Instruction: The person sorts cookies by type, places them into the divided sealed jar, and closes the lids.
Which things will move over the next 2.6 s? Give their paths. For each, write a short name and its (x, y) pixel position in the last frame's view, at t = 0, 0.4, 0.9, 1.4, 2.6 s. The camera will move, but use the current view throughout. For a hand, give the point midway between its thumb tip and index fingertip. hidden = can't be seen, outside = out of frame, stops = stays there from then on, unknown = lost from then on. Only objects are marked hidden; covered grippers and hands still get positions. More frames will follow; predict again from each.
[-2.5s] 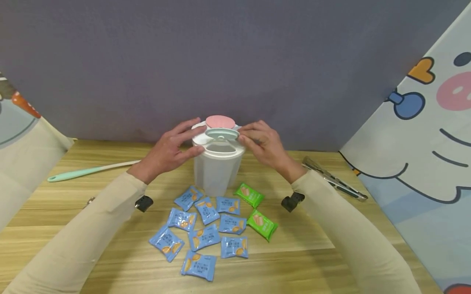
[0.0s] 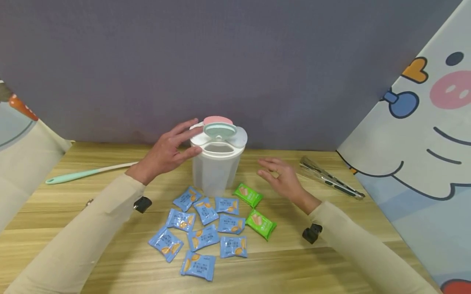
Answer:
right hand: (260, 168) (263, 189) (262, 188) (245, 150) (238, 131)

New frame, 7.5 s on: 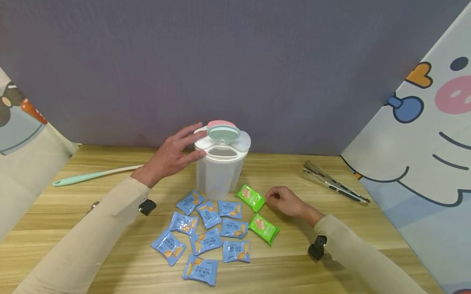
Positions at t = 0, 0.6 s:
green cookie packet: (251, 198) (256, 189)
right hand: (269, 201) (272, 189)

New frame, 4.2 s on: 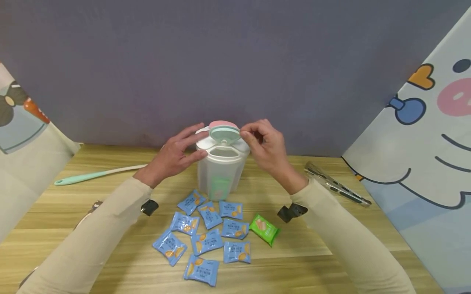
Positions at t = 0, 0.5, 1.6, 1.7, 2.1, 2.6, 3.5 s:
green cookie packet: (265, 229) (265, 229) (265, 229) (265, 229) (264, 230) (263, 230) (269, 216)
right hand: (245, 133) (260, 160) (277, 214) (277, 218) (279, 233) (280, 236) (284, 211)

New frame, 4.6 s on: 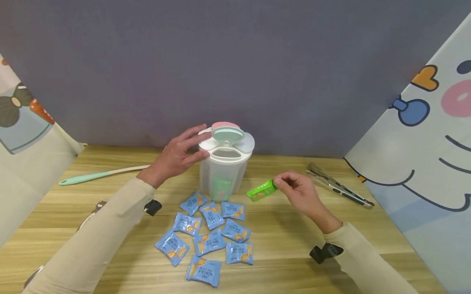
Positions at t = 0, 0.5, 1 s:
green cookie packet: (262, 190) (255, 177) (249, 157)
right hand: (279, 183) (272, 167) (265, 143)

